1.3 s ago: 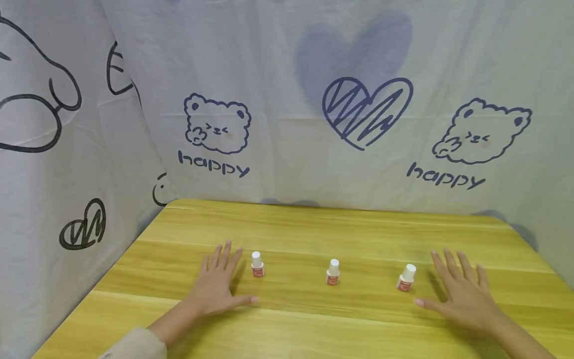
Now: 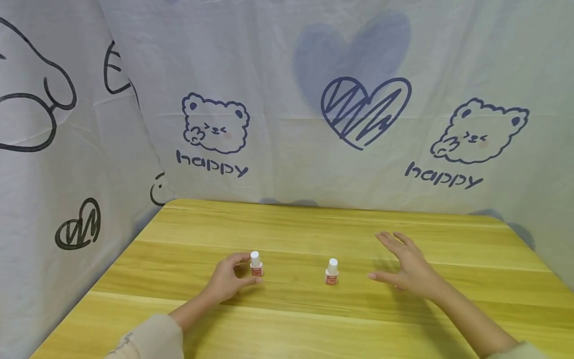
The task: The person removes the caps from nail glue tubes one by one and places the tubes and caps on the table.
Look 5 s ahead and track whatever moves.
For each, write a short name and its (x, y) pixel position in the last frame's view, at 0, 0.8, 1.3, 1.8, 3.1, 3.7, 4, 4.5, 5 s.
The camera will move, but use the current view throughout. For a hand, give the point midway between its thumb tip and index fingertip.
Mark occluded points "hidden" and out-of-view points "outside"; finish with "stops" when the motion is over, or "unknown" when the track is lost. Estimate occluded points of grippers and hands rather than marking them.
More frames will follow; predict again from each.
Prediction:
right hand: (366, 249) (326, 244) (302, 243) (274, 246) (253, 252) stops

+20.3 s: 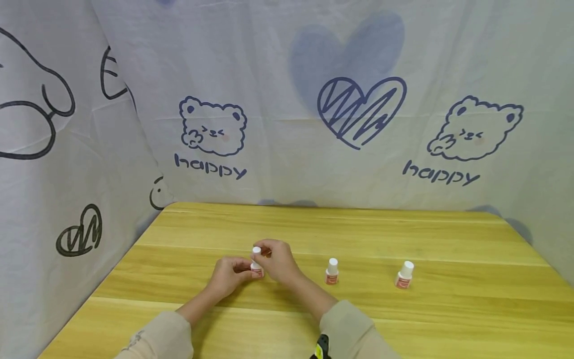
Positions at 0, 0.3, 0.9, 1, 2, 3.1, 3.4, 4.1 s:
white nail glue cap with brush: (257, 252) (257, 251) (258, 252) (258, 252) (264, 249) (270, 256) (274, 262) (277, 265)
right hand: (252, 248) (252, 249) (255, 249) (254, 248) (259, 246) (268, 252) (270, 259) (273, 263)

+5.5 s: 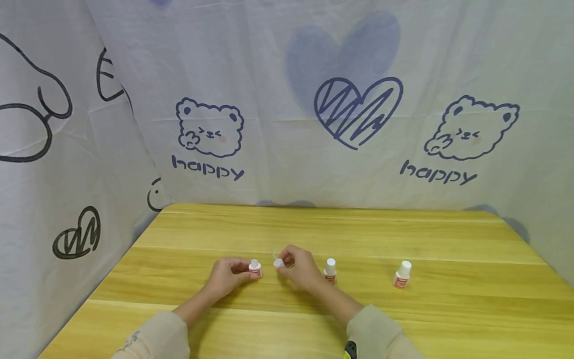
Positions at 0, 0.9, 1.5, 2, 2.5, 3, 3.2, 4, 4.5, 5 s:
left hand: (257, 267) (257, 267) (257, 267) (257, 267) (257, 267) (252, 262) (248, 255) (252, 237) (272, 234) (294, 246)
right hand: (277, 261) (278, 266) (278, 267) (276, 268) (274, 268) (278, 266) (281, 261) (301, 243) (316, 247) (324, 254)

